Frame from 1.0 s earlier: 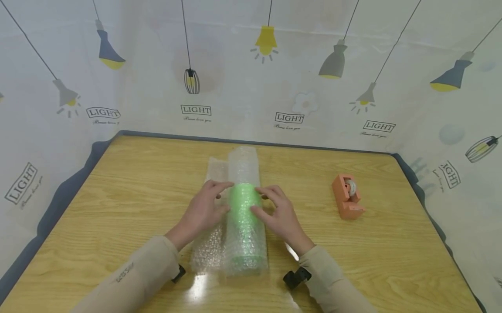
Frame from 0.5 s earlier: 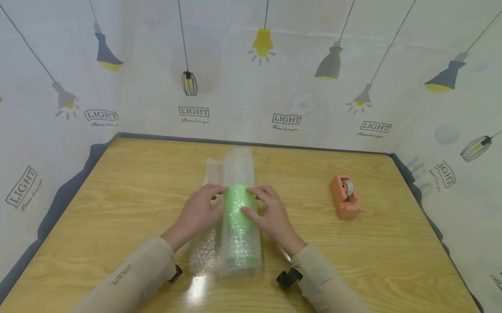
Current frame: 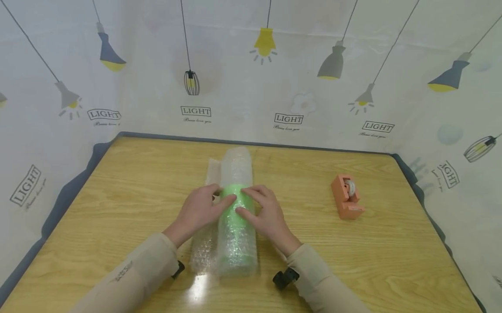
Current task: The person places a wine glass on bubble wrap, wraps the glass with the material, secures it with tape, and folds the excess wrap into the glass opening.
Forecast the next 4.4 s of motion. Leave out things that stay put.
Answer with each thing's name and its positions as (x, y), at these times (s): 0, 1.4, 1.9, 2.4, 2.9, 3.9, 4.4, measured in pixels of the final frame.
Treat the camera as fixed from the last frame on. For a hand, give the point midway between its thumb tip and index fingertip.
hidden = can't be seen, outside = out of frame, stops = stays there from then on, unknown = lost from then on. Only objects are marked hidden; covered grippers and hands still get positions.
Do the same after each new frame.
left hand: (231, 192) (230, 197) (232, 197) (237, 196) (240, 200) (244, 191) (243, 195)
right hand: (240, 198) (247, 194) (248, 194) (253, 193) stops

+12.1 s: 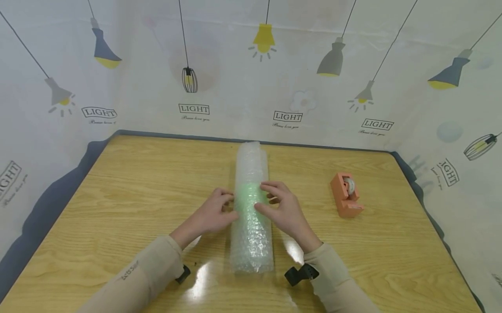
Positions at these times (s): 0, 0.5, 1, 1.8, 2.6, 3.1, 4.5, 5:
left hand: (238, 202) (243, 191) (256, 194) (254, 198) (255, 199) unknown
right hand: (258, 193) (256, 194) (254, 194) (260, 196) (300, 190) (332, 189) (345, 203) (345, 199)

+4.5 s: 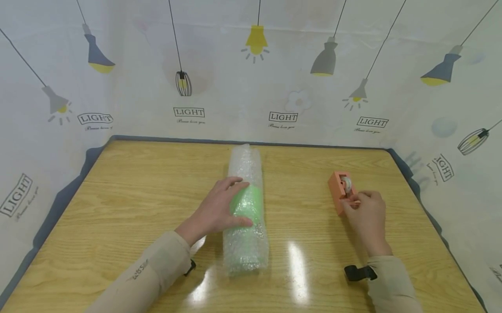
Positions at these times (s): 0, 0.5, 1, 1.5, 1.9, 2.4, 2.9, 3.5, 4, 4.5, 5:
right hand: (342, 201) (342, 197) (347, 192) (346, 195) (347, 195) (351, 201) (353, 210) stops

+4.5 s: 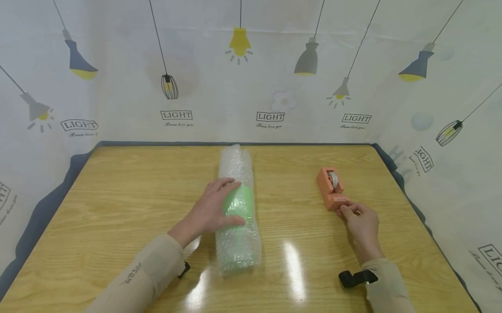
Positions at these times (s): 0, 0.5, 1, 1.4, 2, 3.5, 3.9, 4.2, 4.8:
strip of clear tape: (341, 203) (343, 204) (344, 207) (344, 208) (330, 213) (275, 196) (258, 196) (248, 193) (243, 192)
right hand: (338, 206) (340, 206) (341, 210) (343, 214) (325, 214) (281, 197) (263, 194) (253, 193) (248, 194)

